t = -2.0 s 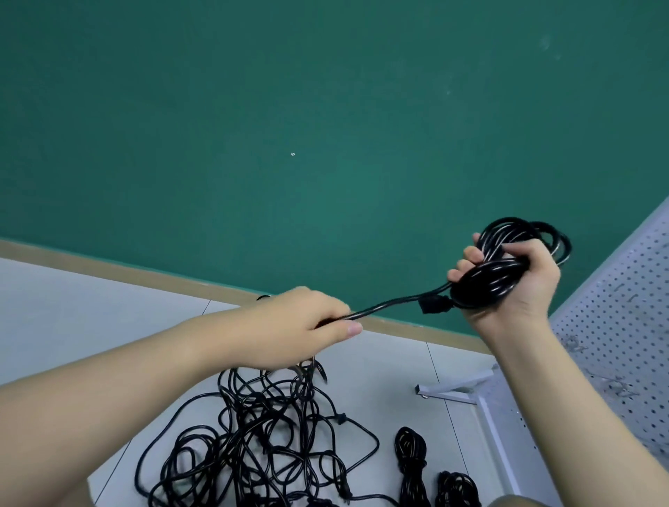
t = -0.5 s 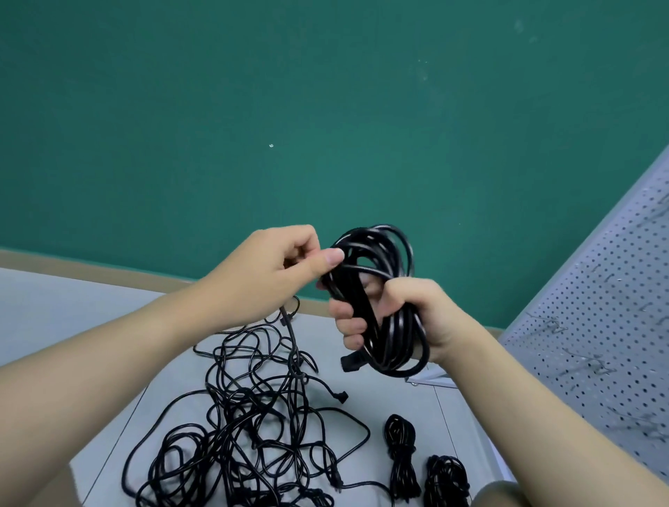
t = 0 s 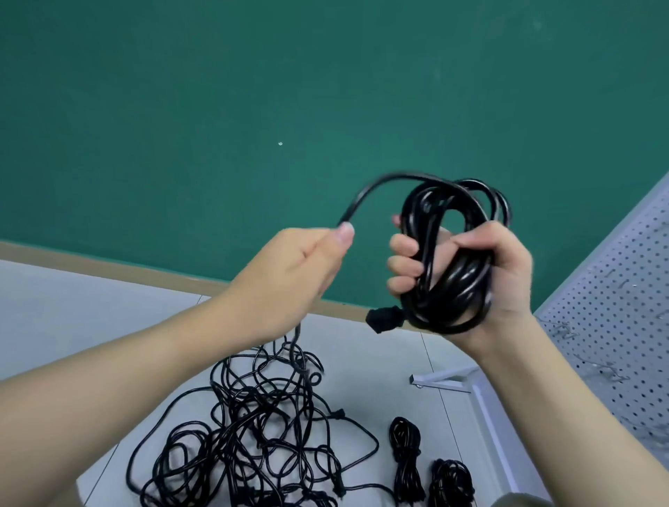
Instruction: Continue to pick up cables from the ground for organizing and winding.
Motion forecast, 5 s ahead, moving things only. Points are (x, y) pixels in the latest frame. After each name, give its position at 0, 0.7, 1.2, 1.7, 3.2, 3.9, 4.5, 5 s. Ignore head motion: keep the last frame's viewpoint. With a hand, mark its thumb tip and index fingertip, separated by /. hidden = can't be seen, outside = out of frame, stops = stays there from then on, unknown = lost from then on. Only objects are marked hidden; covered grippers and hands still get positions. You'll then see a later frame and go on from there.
long black power cord: (452, 256) (383, 256) (435, 237) (467, 241) (415, 257) (387, 261) (400, 251) (435, 246)
left hand: (351, 228)/(313, 278) (352, 257)/(319, 304) (357, 257)/(332, 333) (344, 276)/(282, 279) (340, 261)/(328, 305) (323, 213)/(301, 263) (353, 250)/(326, 329) (332, 273)/(306, 311)
right hand: (451, 239)/(392, 223) (349, 268)/(321, 265) (428, 207)/(400, 207) (458, 213)/(442, 222) (415, 243)/(367, 229) (381, 252)/(341, 243) (398, 241)/(338, 232) (427, 222)/(398, 219)

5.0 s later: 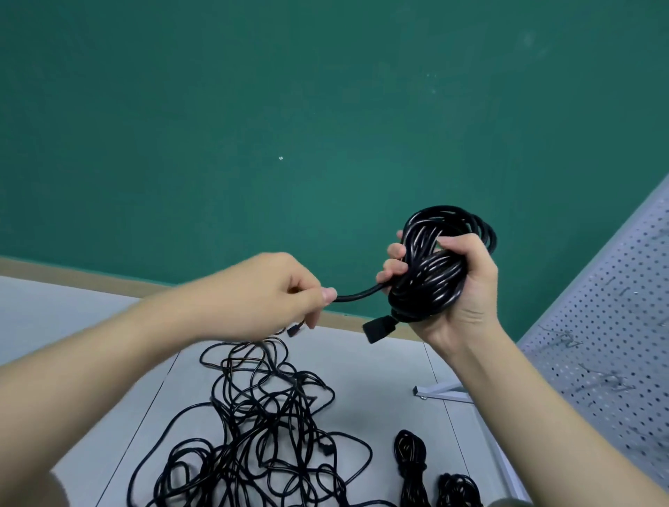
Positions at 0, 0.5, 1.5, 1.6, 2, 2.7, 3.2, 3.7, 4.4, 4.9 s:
long black power cord: (436, 261) (460, 241) (357, 295) (356, 297) (395, 279) (382, 289) (417, 265) (406, 277) (468, 268) (403, 284)
left hand: (335, 289)/(309, 327) (304, 264)/(292, 279) (348, 272)/(333, 294) (346, 264)/(321, 284) (311, 286)/(305, 304) (354, 271)/(344, 331) (348, 300)/(325, 346) (366, 302)/(330, 349) (320, 301)/(289, 323) (355, 255)/(345, 285)
right hand: (428, 238)/(399, 234) (450, 220)/(427, 216) (329, 316)/(325, 307) (336, 319)/(316, 304) (382, 291)/(351, 266) (359, 295)/(329, 293) (407, 261)/(367, 233) (407, 268)/(353, 253) (453, 253)/(436, 250) (386, 256)/(361, 270)

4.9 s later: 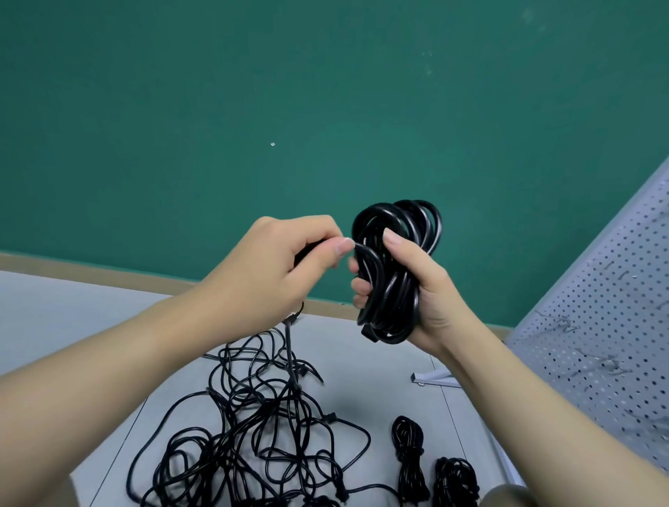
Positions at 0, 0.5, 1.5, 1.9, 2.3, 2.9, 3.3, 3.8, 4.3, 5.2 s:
long black power cord: (394, 269) (363, 294) (378, 290) (373, 281) (397, 253) (372, 270) (439, 237) (462, 232) (383, 262) (396, 264)
left hand: (344, 239)/(334, 270) (350, 254)/(330, 278) (321, 201)/(290, 257) (318, 209)/(301, 275) (318, 249)/(311, 284) (340, 263)/(316, 309) (333, 264)/(279, 319) (333, 236)/(316, 250) (362, 243)/(340, 266) (305, 204)/(290, 250)
right hand: (376, 239)/(352, 255) (343, 298)/(313, 287) (355, 280)/(330, 278) (364, 278)/(315, 260) (382, 247)/(351, 235) (354, 263)/(309, 262) (423, 223)/(400, 217) (446, 210)/(434, 219) (368, 237)/(330, 247) (375, 247)/(355, 251)

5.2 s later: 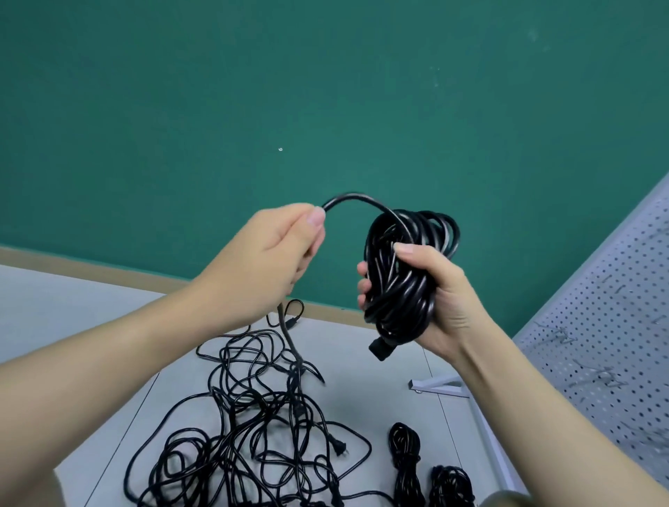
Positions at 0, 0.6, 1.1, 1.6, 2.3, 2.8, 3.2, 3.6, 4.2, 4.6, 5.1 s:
long black power cord: (406, 272) (385, 268) (384, 276) (457, 246) (416, 280) (355, 319) (296, 385) (356, 316) (392, 292) (385, 319) (308, 375)
left hand: (320, 211)/(304, 255) (333, 239)/(331, 294) (341, 256)/(329, 317) (341, 268)/(301, 314) (322, 234)/(310, 255) (345, 241)/(333, 248) (363, 310)/(340, 318) (307, 301)/(305, 303) (329, 296)/(317, 326) (310, 312)/(282, 331) (347, 334)/(325, 338)
right hand: (387, 255)/(365, 258) (368, 266)/(326, 256) (364, 275)/(315, 266) (450, 224)/(429, 224) (380, 276)/(391, 269) (315, 337)/(328, 316) (270, 426)/(292, 412) (331, 347)/(312, 329) (367, 285)/(373, 285) (354, 324)/(365, 305) (263, 426)/(267, 336)

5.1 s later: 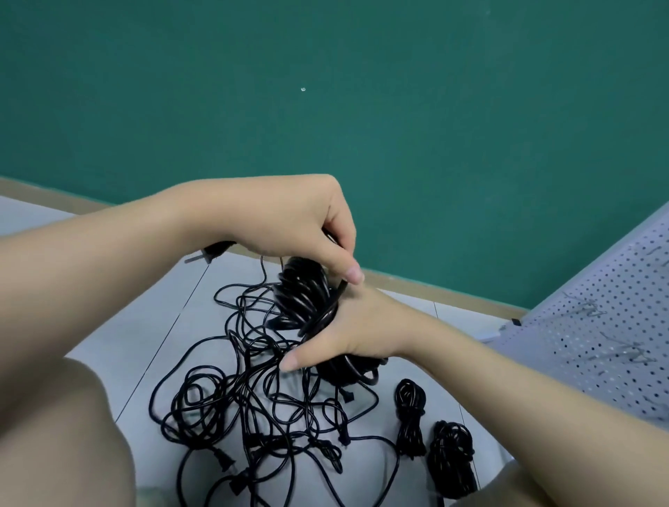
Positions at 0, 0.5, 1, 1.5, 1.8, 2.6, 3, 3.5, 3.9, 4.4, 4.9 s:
long black power cord: (323, 319) (350, 255) (409, 233) (421, 218) (414, 226) (417, 216) (424, 213) (409, 219) (397, 216) (381, 231) (385, 228)
left hand: (367, 279)/(344, 281) (328, 245)/(307, 253) (383, 213)/(357, 242) (356, 215)/(360, 249) (361, 211)/(387, 217) (407, 179)/(386, 223) (388, 169)/(390, 219) (365, 149)/(363, 160) (363, 184)/(352, 188) (357, 204)/(327, 227) (368, 194)/(340, 224)
right hand: (276, 363)/(283, 279) (304, 275)/(301, 261) (372, 220)/(373, 213) (397, 189)/(397, 195) (388, 206)/(391, 201) (385, 200)/(376, 202) (395, 197)/(382, 206) (384, 203)/(378, 204) (375, 195)/(360, 200) (347, 231)/(354, 207) (353, 229)/(351, 219)

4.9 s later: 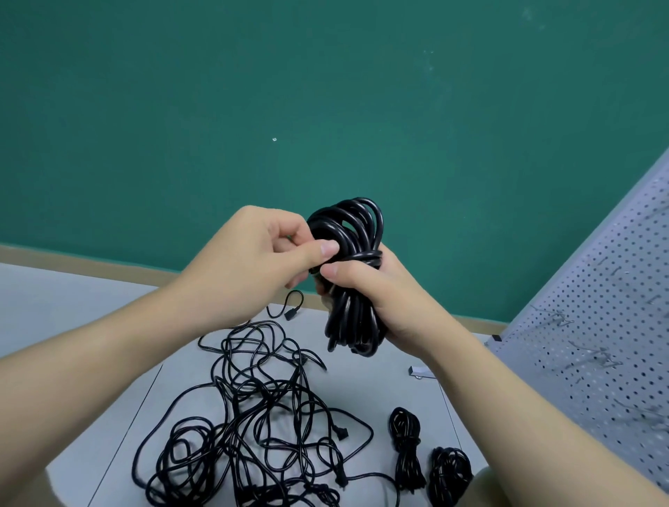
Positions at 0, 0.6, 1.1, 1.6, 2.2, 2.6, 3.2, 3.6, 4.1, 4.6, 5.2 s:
long black power cord: (351, 272) (352, 279) (344, 288) (338, 290) (357, 278) (382, 262) (378, 280) (418, 301) (452, 414) (437, 444) (429, 448)
left hand: (332, 244)/(310, 272) (329, 262)/(311, 294) (321, 260)/(310, 283) (316, 264)/(312, 282) (327, 259)/(329, 266) (335, 238)/(326, 225) (355, 264)/(350, 270) (401, 280)/(414, 307) (429, 385)/(432, 391) (414, 432)/(425, 417) (380, 421)/(407, 425)
right hand: (322, 276)/(322, 264) (324, 282)/(335, 253) (310, 288)/(325, 262) (305, 291)/(323, 264) (328, 270)/(338, 252) (369, 247)/(339, 253) (368, 252)/(357, 267) (404, 277)/(402, 287) (447, 384)/(446, 390) (444, 424)/(435, 434) (449, 435)/(448, 429)

